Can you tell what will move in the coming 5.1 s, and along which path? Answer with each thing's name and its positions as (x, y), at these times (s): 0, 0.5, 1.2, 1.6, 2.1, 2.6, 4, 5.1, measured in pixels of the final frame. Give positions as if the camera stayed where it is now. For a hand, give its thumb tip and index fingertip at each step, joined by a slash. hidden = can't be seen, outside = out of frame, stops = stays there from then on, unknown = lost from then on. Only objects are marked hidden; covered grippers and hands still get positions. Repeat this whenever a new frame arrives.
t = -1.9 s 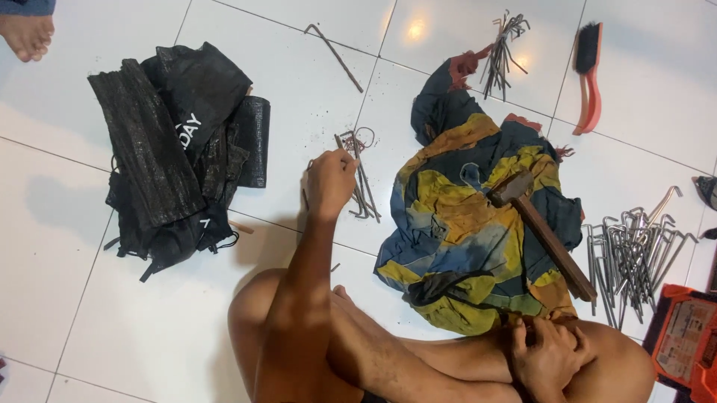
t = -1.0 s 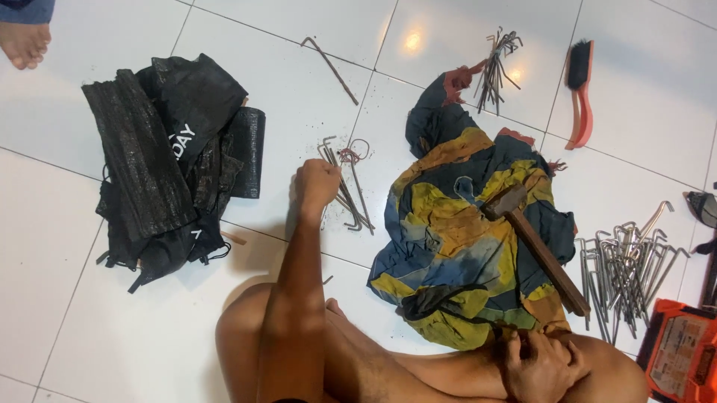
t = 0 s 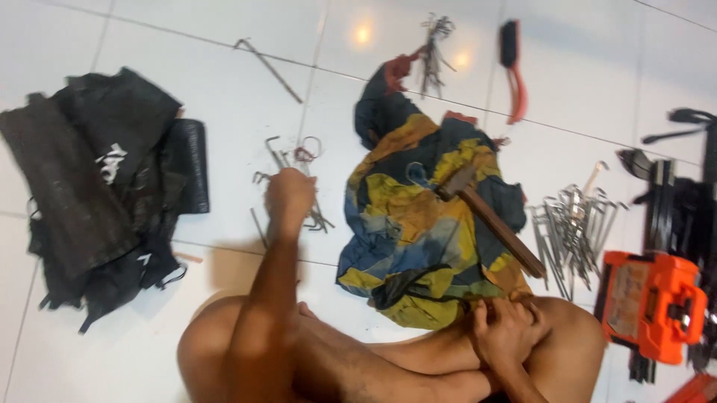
dark olive-green rag: (412, 291) (412, 291) (447, 295) (452, 311) (438, 288) (447, 290) (448, 285) (496, 321)
hooked metal tent peg: hidden (396, 231) (413, 319) (450, 319) hidden hidden hidden hidden
left hand: (310, 180)/(307, 191) (397, 234)/(388, 240) (429, 296)/(419, 296) (453, 328)/(454, 325) (444, 320)/(442, 325) (451, 319)/(447, 326) (434, 305)/(451, 302) (421, 285)/(427, 295)
right hand: (483, 305)/(490, 306) (473, 300)/(484, 287) (455, 296)/(467, 294) (462, 303)/(457, 303) (462, 274)/(454, 259) (482, 278)/(467, 268) (486, 273)/(454, 269) (497, 318)/(491, 326)

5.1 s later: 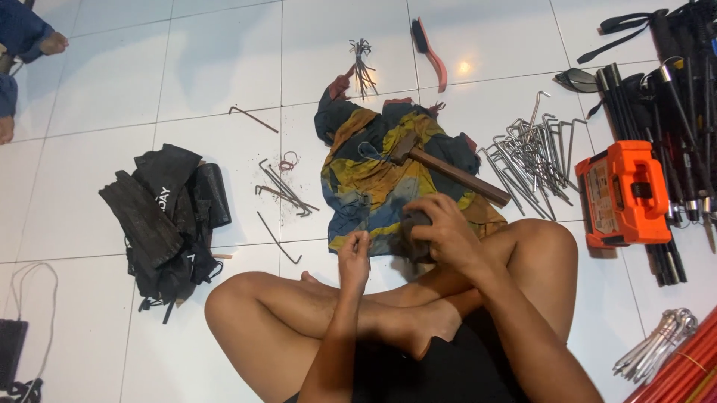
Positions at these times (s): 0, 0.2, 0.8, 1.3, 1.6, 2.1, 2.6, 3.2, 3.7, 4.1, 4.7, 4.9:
dark olive-green rag: (414, 235) (396, 228) (400, 229) (403, 237) (407, 248) (411, 250) (378, 279) (380, 287) (404, 269) (372, 270) (374, 273) (386, 266)
hooked metal tent peg: hidden hidden hidden hidden hidden hidden (363, 247) (357, 256) (345, 260) (350, 248) (356, 230) (358, 225)
left hand: (364, 233)/(373, 241) (385, 241)/(388, 251) (399, 249)/(402, 259) (396, 246)/(395, 243) (406, 244)/(405, 243) (405, 247)/(401, 238) (350, 232)/(359, 233) (340, 230)/(351, 235) (316, 222)/(325, 224) (355, 232)/(358, 234) (333, 224)/(340, 229) (374, 235)/(378, 233)
right hand: (415, 232)/(413, 240) (393, 229)/(416, 207) (417, 239)/(410, 229) (410, 240)/(414, 225) (419, 234)/(411, 228) (424, 234)/(415, 221) (378, 271)/(379, 270) (385, 273)/(387, 286) (417, 256)/(411, 242) (377, 263)/(377, 265) (389, 276)/(378, 253) (400, 263)/(401, 244)

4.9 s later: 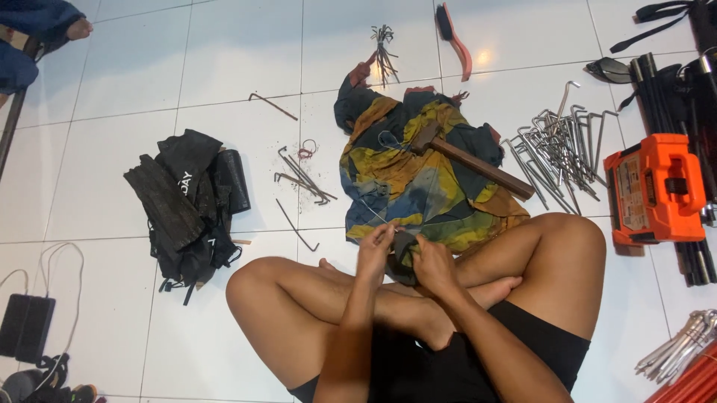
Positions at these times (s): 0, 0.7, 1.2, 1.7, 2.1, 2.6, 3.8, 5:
dark olive-green rag: (403, 257) (399, 261) (395, 266) (395, 268) (400, 264) (417, 252) (417, 245) (436, 239)
hooked metal tent peg: (375, 215) (369, 214) (360, 216) (363, 213) (359, 217) (369, 224) hidden hidden
left hand: (392, 226)/(395, 223) (383, 222)/(390, 226) (373, 221)/(375, 230) (377, 221)/(375, 229) (365, 220)/(372, 219) (363, 219)/(370, 220) (413, 246)/(412, 257) (418, 249)/(422, 260)
right hand: (417, 255)/(419, 235) (409, 256)/(404, 248) (406, 264)/(404, 245) (406, 265)/(404, 245) (405, 261)/(395, 251) (430, 229)/(432, 220) (417, 236)/(419, 235) (445, 236)/(454, 218)

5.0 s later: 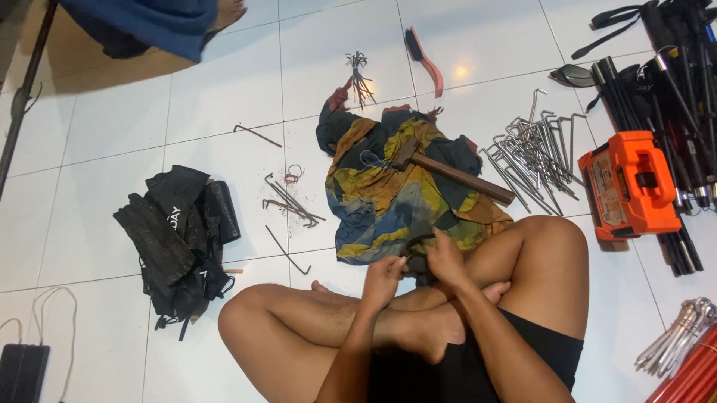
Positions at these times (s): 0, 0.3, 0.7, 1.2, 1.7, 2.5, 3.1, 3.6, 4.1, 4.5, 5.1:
dark olive-green rag: (419, 249) (420, 255) (415, 250) (417, 255) (424, 244) (403, 260) (384, 277) (380, 286) (393, 268) (384, 288) (399, 262)
hooked metal tent peg: hidden (413, 256) (414, 255) (415, 254) (416, 253) hidden hidden (344, 252) (353, 252) (360, 252) (389, 241)
left hand: (401, 260)/(407, 271) (405, 262)/(411, 273) (393, 251)/(402, 262) (408, 266)/(413, 273) (408, 267)/(413, 274) (402, 267)/(406, 278) (370, 246)/(378, 251) (329, 240)/(343, 239) (358, 241)/(368, 241) (342, 237)/(351, 237) (374, 219)/(381, 225)
right hand: (428, 245)/(436, 226) (429, 243)/(421, 228) (423, 246)/(432, 237) (423, 234)/(428, 236) (450, 230)/(448, 233) (405, 251)/(403, 266) (388, 274)/(395, 284) (393, 284)/(385, 278) (404, 271)/(399, 258) (390, 280)/(381, 287) (402, 257)/(396, 247)

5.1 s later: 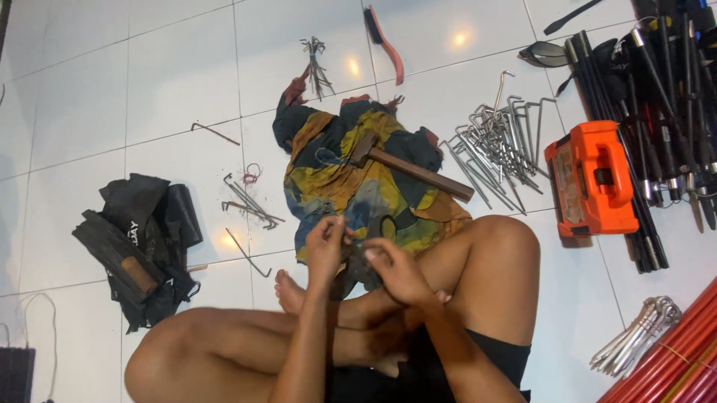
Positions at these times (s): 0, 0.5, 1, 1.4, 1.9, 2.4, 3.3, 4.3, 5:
dark olive-green rag: (361, 264) (361, 264) (361, 264) (361, 264) (361, 264) (361, 264) (374, 228) (324, 221) (348, 214)
hooked metal tent peg: (356, 240) (465, 185) hidden hidden hidden hidden hidden hidden hidden
hooked metal tent peg: hidden hidden hidden hidden (278, 230) (281, 225) (326, 220) hidden hidden
left hand: (340, 217)/(348, 222) (369, 227)/(365, 217) (242, 193)/(244, 202) (245, 197)/(244, 206) (283, 224)/(274, 227) (290, 224)/(286, 231) (321, 224)/(324, 229) (338, 226)/(330, 226) (349, 208)/(343, 218)
right hand: (369, 257)/(364, 245) (462, 183)/(460, 179) (479, 174)/(483, 167) (478, 176)/(484, 177) (476, 177)/(481, 178) (471, 181)/(475, 182) (409, 214)/(415, 219) (331, 228)/(330, 227) (357, 216)/(352, 219)

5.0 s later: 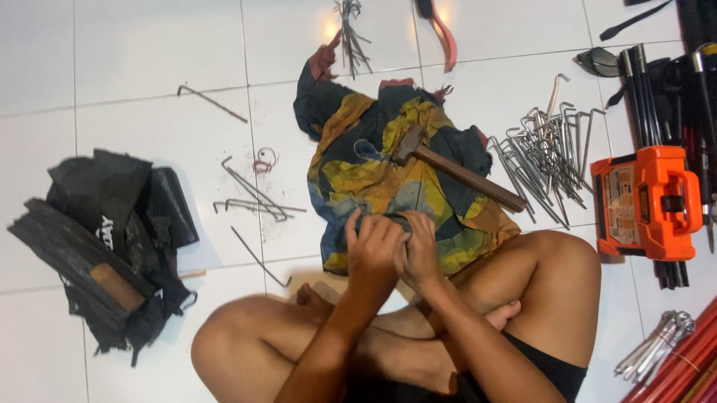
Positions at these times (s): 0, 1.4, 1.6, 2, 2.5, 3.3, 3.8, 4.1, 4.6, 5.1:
dark olive-green rag: (399, 229) (411, 235) (377, 236) (381, 272) (382, 272) (432, 234) (402, 224) (427, 226) (414, 245) (431, 286)
hooked metal tent peg: hidden (370, 223) (364, 223) (350, 222) (373, 231) (392, 226) (407, 242) (414, 238) (406, 247) (412, 262)
left hand: (409, 228)/(401, 239) (355, 209)/(359, 215) (371, 208)/(373, 216) (338, 195)/(346, 203) (376, 216)/(380, 221) (381, 224)/(384, 237) (402, 244)/(410, 261) (403, 242)/(411, 260) (400, 245)/(407, 262) (414, 260)/(412, 270)
right hand: (399, 228)/(386, 227) (438, 239)/(411, 195) (380, 228)/(375, 211) (391, 257)/(383, 254) (390, 256)/(378, 246) (453, 238)/(464, 201) (435, 193)/(416, 228) (463, 195)/(443, 191) (411, 206)/(411, 237) (447, 242)/(433, 269)

